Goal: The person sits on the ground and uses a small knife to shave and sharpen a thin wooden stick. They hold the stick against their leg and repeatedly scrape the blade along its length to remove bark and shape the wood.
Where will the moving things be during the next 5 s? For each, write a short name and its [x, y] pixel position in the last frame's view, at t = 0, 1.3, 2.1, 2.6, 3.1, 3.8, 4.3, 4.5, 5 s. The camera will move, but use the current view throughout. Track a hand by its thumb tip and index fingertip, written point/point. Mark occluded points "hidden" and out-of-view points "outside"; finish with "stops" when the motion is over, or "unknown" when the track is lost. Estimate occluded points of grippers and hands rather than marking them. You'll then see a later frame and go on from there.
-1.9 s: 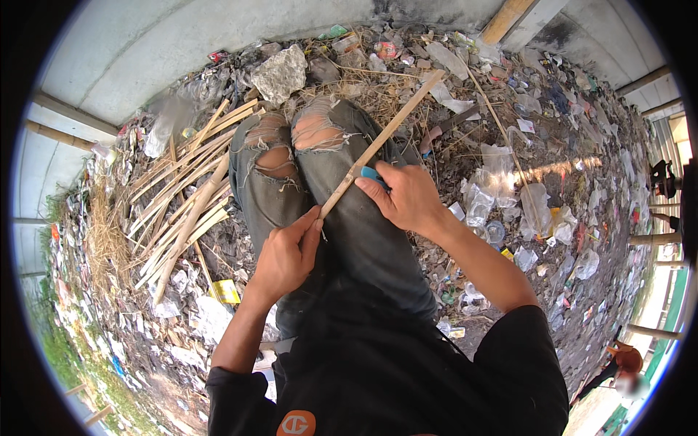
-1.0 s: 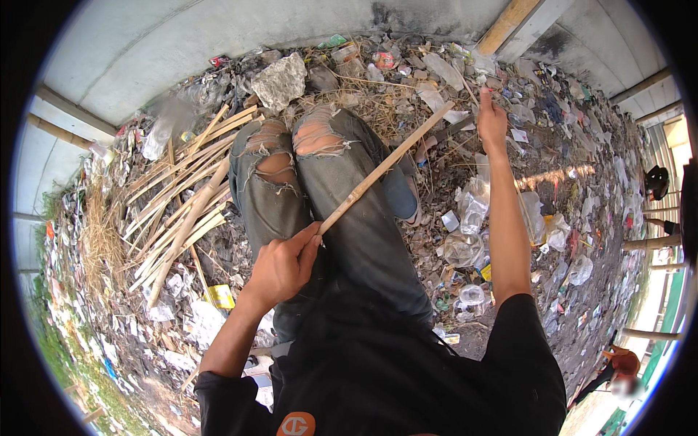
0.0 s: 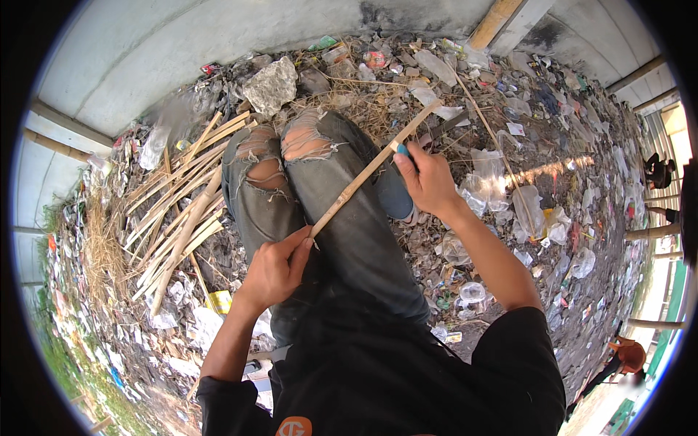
thin flat wooden stick: [327, 217] [321, 216] [316, 220] [312, 219] [312, 220] [313, 222] [313, 223] [314, 220] [321, 218]
blue utility knife: [404, 152] [424, 141] [455, 105] [421, 142] [434, 115] [439, 113] [406, 133] [358, 169] [449, 104]
left hand: [309, 243]/[309, 229] [304, 246]/[302, 229] [294, 240]/[301, 235] [287, 241]/[293, 255] [289, 241]/[287, 260] [290, 242]/[286, 263] [291, 243]/[288, 263] [293, 239]/[289, 260] [298, 242]/[293, 257]
right hand: [396, 156]/[407, 163] [419, 139]/[420, 154] [448, 99]/[445, 114] [428, 133]/[407, 148] [427, 108]/[425, 125] [442, 97]/[443, 128] [407, 123]/[408, 149] [357, 168]/[355, 176] [450, 94]/[444, 119]

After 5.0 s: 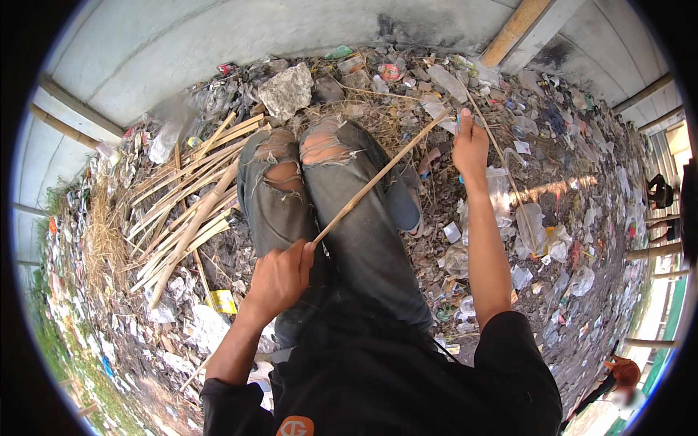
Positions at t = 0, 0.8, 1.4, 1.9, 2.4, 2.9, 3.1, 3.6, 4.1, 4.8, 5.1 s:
thin flat wooden stick: [333, 223] [337, 215] [340, 209] [294, 247] [256, 206] [210, 100] [238, 42] [272, 63] [273, 98] [286, 85] [280, 89]
blue utility knife: [460, 120] [370, 182] [435, 165] [381, 110] [300, 81] outside [272, 1] [285, 61] [318, 64] [304, 82] [300, 80]
left hand: [310, 245]/[303, 260] [323, 235]/[312, 250] [328, 226]/[326, 238] [296, 271]/[288, 261] [262, 262]/[260, 219] [199, 108]/[236, 79] [225, 49]/[248, 20] [257, 79]/[273, 59] [255, 109]/[282, 83] [273, 92]/[296, 76] [268, 98]/[286, 83]
right hand: [462, 110]/[455, 134] [368, 182]/[367, 194] [415, 152]/[413, 159] [341, 93]/[338, 104] [237, 110]/[259, 90] outside/[247, 1] [250, 9]/[289, 27] [270, 67]/[302, 69] [300, 65]/[325, 78] [286, 93]/[313, 93] [285, 87]/[313, 88]

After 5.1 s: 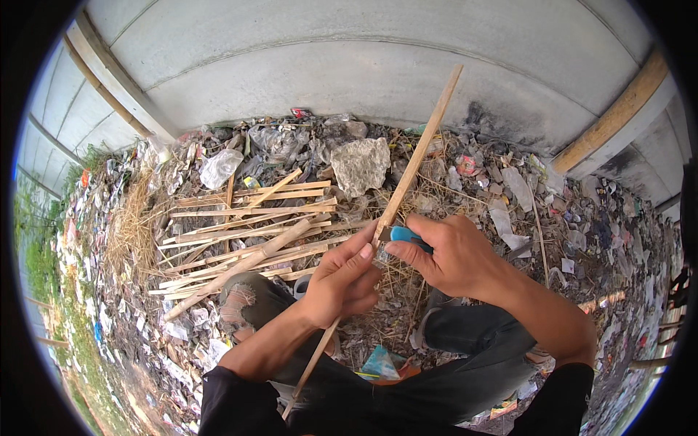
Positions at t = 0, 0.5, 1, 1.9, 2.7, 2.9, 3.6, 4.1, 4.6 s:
thin flat wooden stick: [380, 232] [386, 264] [382, 227] [383, 257] [391, 242] [385, 242] [393, 261] [382, 250] [391, 267]
blue utility knife: [406, 237] [400, 240] [394, 243] [471, 198] [466, 215] [449, 238] [490, 146] [426, 209] [537, 172]
left hand: [366, 247]/[385, 219] [370, 279]/[392, 247] [370, 249]/[384, 216] [382, 285]/[399, 238] [391, 272]/[390, 231] [384, 265]/[389, 227] [388, 284]/[391, 249] [380, 274]/[388, 244] [385, 286]/[396, 254]
right hand: [390, 251]/[415, 243] [539, 131]/[527, 156] [382, 257]/[411, 255] [428, 207]/[432, 196] [432, 233]/[443, 237] [422, 260]/[445, 256] [474, 149]/[469, 167] [412, 213]/[423, 220] [520, 143]/[511, 153]

